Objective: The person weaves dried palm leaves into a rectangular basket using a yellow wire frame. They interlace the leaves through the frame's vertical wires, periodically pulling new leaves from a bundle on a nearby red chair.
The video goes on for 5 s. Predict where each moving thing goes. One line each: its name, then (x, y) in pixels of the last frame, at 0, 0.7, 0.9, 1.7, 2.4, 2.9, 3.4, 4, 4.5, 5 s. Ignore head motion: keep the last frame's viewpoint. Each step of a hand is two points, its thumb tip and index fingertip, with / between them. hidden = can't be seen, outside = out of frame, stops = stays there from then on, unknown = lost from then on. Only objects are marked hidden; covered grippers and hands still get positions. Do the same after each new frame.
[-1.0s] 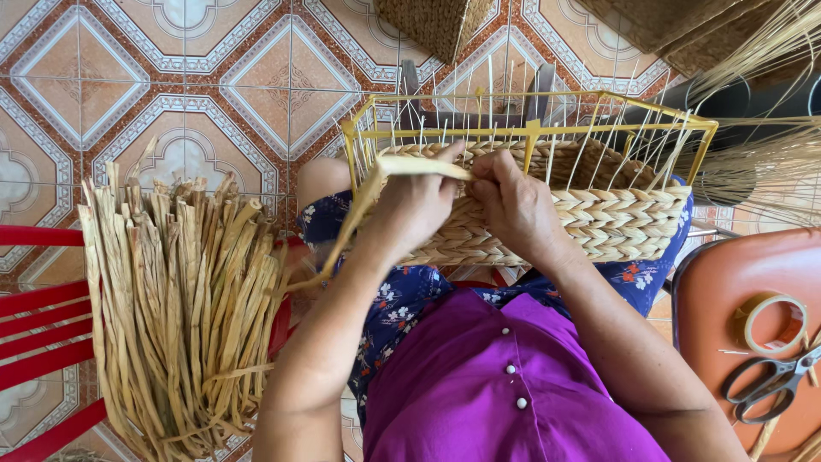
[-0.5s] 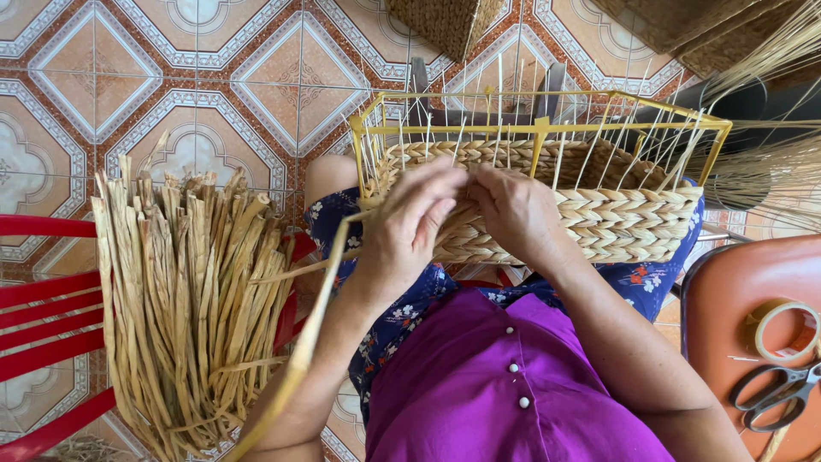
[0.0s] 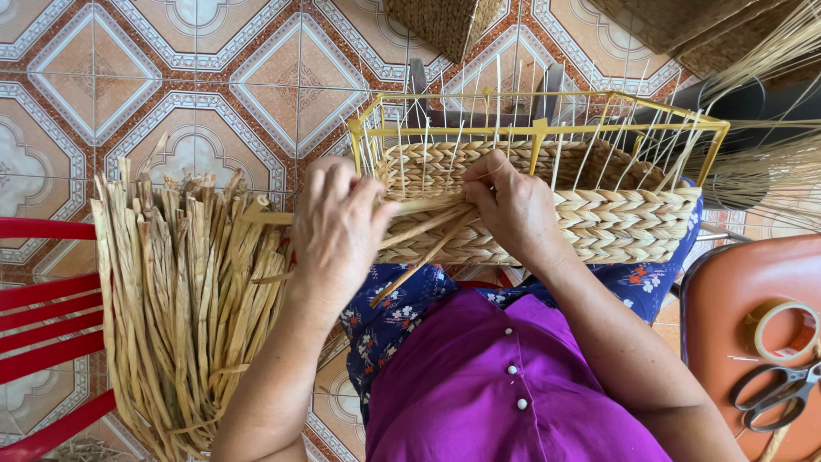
long dried palm leaf: (289, 218) (295, 209) (298, 211) (391, 244) (254, 182) (265, 56) (384, 212) (283, 210) (284, 217) (286, 236)
short dried palm leaf: (417, 266) (350, 129) (382, 90) (313, 214) (310, 213) (307, 212) (409, 252) (390, 177) (373, 110) (349, 127)
left hand: (412, 219)/(389, 196) (438, 208)/(422, 194) (442, 191)/(439, 177) (393, 206)/(384, 197) (399, 199)/(386, 186) (431, 180)/(427, 175) (373, 208)/(355, 205) (397, 205)/(395, 189) (405, 181)/(399, 185) (415, 213)/(407, 202)
right hand: (468, 184)/(476, 174) (444, 192)/(451, 181) (456, 187)/(461, 180) (449, 189)/(453, 182) (422, 202)/(424, 189) (450, 179)/(447, 169) (433, 183)/(440, 175) (421, 201)/(422, 177) (419, 179)/(423, 172) (422, 178)/(417, 169)

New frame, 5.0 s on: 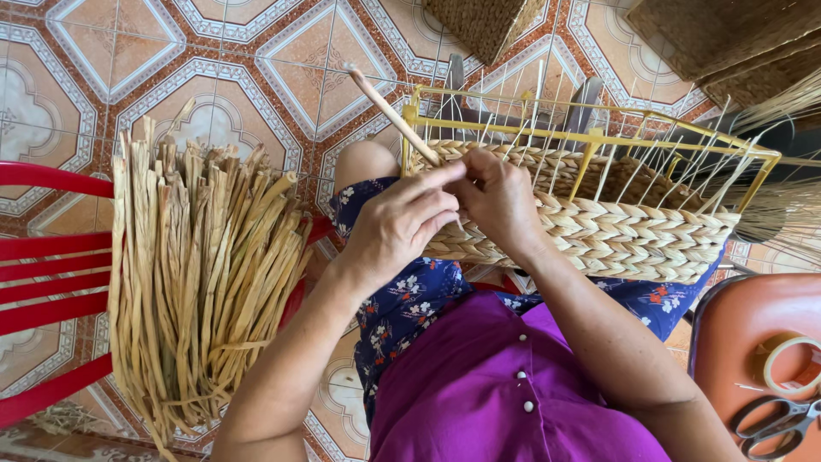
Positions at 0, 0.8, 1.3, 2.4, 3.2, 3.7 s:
long dried palm leaf: (315, 221) (313, 251) (325, 107) hidden (375, 240) (386, 244)
short dried palm leaf: (395, 118) (362, 200) (325, 182) hidden (415, 134) (367, 173)
left hand: (454, 212)/(450, 200) (412, 203)/(418, 186) (419, 182)/(408, 176) (404, 215)/(398, 184) (399, 173)/(411, 153) (366, 180)/(372, 176)
right hand: (458, 178)/(454, 168) (463, 169)/(465, 164) (438, 176)/(442, 163) (440, 176)/(445, 161) (422, 173)/(430, 167) (428, 183)/(425, 159)

